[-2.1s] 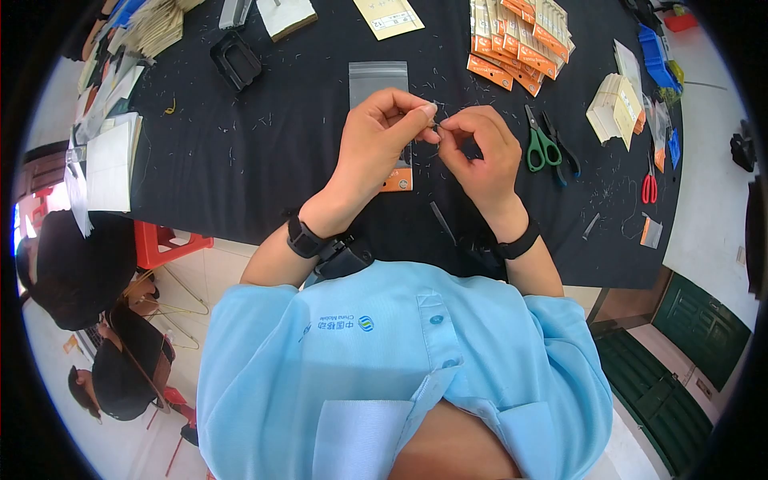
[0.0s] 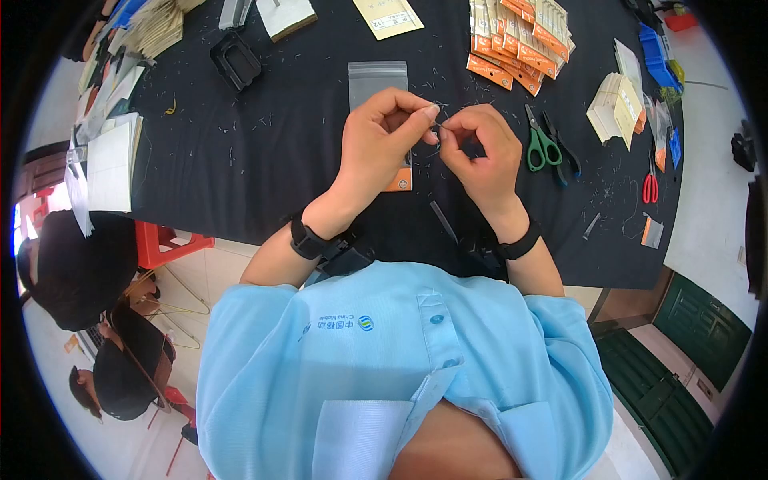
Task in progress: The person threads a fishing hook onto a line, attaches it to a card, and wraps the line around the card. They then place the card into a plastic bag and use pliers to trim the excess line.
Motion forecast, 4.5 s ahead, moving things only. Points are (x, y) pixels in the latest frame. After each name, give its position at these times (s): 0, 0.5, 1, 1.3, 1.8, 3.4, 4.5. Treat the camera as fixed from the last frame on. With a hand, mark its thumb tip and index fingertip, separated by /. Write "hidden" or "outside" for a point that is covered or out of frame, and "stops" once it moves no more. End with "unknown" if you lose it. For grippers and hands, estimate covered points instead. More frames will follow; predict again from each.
right hand: (447, 133)/(453, 126) (446, 133)/(451, 125) (446, 133)/(452, 126) (449, 132)/(454, 125) (457, 125)/(454, 127) (450, 134)/(441, 139) (453, 124)/(451, 135)

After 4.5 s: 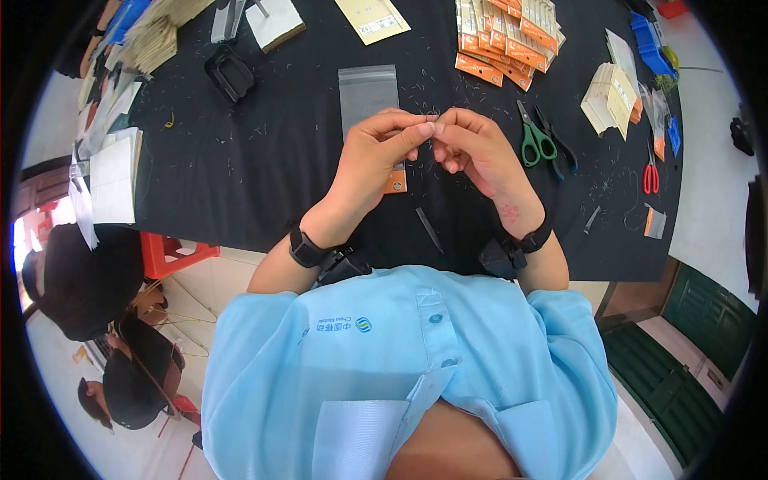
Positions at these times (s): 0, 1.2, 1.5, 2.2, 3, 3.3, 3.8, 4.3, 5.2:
fishing hook with thin line: (433, 124) (428, 130) (430, 130) (429, 129) (433, 133) (427, 129) (418, 122) (382, 106) (385, 108)
black pliers with blue-tipped handles: (552, 139) (552, 139) (552, 139) (552, 139) (552, 139) (554, 139) (570, 132) (435, 125) (436, 126)
left hand: (426, 130)/(432, 123) (421, 127)/(423, 133) (423, 129)/(424, 136) (422, 129)/(425, 135) (425, 127)/(424, 136) (415, 124)/(417, 133) (411, 120)/(413, 128) (373, 110)/(375, 116) (378, 112)/(381, 117)
right hand: (440, 124)/(439, 135) (445, 132)/(449, 122) (439, 131)/(440, 127) (438, 124)/(439, 121) (561, 155)/(566, 155) (551, 165)/(564, 158) (565, 154)/(561, 151) (437, 160)/(456, 146) (436, 155)/(452, 144)

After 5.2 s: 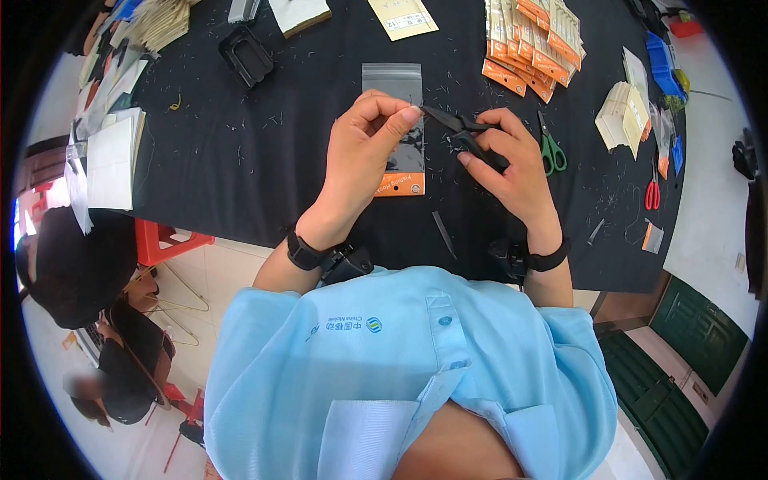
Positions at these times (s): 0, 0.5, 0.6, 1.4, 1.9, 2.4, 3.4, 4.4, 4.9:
black pliers with blue-tipped handles: (466, 132) (467, 131) (469, 132) (470, 129) (461, 130) (461, 134) (475, 134) (477, 134) (510, 121)
left hand: (415, 113)/(415, 118) (415, 111)/(416, 116) (415, 110)/(417, 115) (412, 109)/(413, 116) (414, 111)/(415, 120) (414, 112)/(415, 121) (419, 120)/(414, 122) stops
right hand: (466, 162)/(481, 152) (468, 161)/(481, 151) (470, 160)/(481, 150) (467, 167)/(483, 154) (463, 168)/(481, 159) (463, 164)/(478, 156) (477, 165)/(493, 156) (486, 162)/(499, 153) (502, 149)/(513, 147)

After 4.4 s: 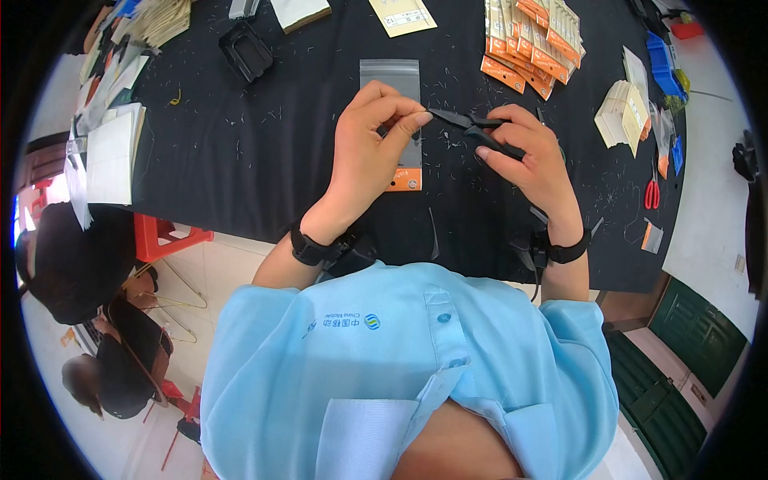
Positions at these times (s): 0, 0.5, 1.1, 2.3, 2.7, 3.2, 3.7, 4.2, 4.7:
fishing hook with thin line: (430, 113) (426, 113) (429, 113) (392, 87) stops
black pliers with blue-tipped handles: (475, 128) (509, 115) (514, 143) (524, 159) stops
green-handled scissors: (540, 116) (540, 116) (540, 116) (443, 137) (429, 119) (427, 122) stops
left hand: (424, 120)/(420, 116) (420, 118)/(415, 119) (425, 110)/(422, 118) (387, 88)/(386, 97) (389, 91)/(389, 100) stops
right hand: (484, 156)/(497, 148) (500, 143)/(511, 142) (507, 166)/(520, 162) (440, 161)/(445, 116) (437, 144)/(443, 107) (435, 148)/(440, 111) (433, 150)/(437, 113) stops

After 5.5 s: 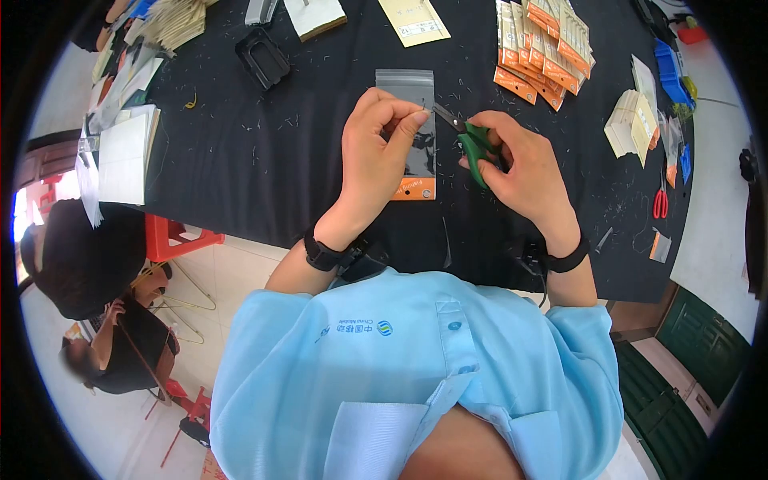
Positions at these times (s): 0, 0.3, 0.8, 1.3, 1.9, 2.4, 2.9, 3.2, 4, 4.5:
fishing hook with thin line: (428, 112) (429, 113) (430, 118) (433, 120) (433, 120) (432, 107) (457, 106) (478, 120) (478, 123) (482, 124)
green-handled scissors: (469, 138) (478, 134) (477, 134) (479, 137) (480, 138) (503, 149) (518, 167) stops
left hand: (423, 116)/(420, 117) (424, 119)/(421, 117) (424, 120)/(422, 119) (425, 124)/(425, 122) (426, 125)/(426, 123) (424, 111)/(427, 116) (448, 107)/(454, 106) (469, 123)/(468, 122) (470, 133)/(471, 130) (473, 139)/(471, 135)
right hand: (477, 159)/(478, 128) (488, 153)/(485, 123) (495, 150)/(485, 121) (500, 152)/(484, 128) (501, 154)/(485, 125) (506, 165)/(513, 146) (497, 149)/(496, 142) (488, 130)/(485, 123) (486, 125)/(481, 128) (493, 122)/(487, 122)

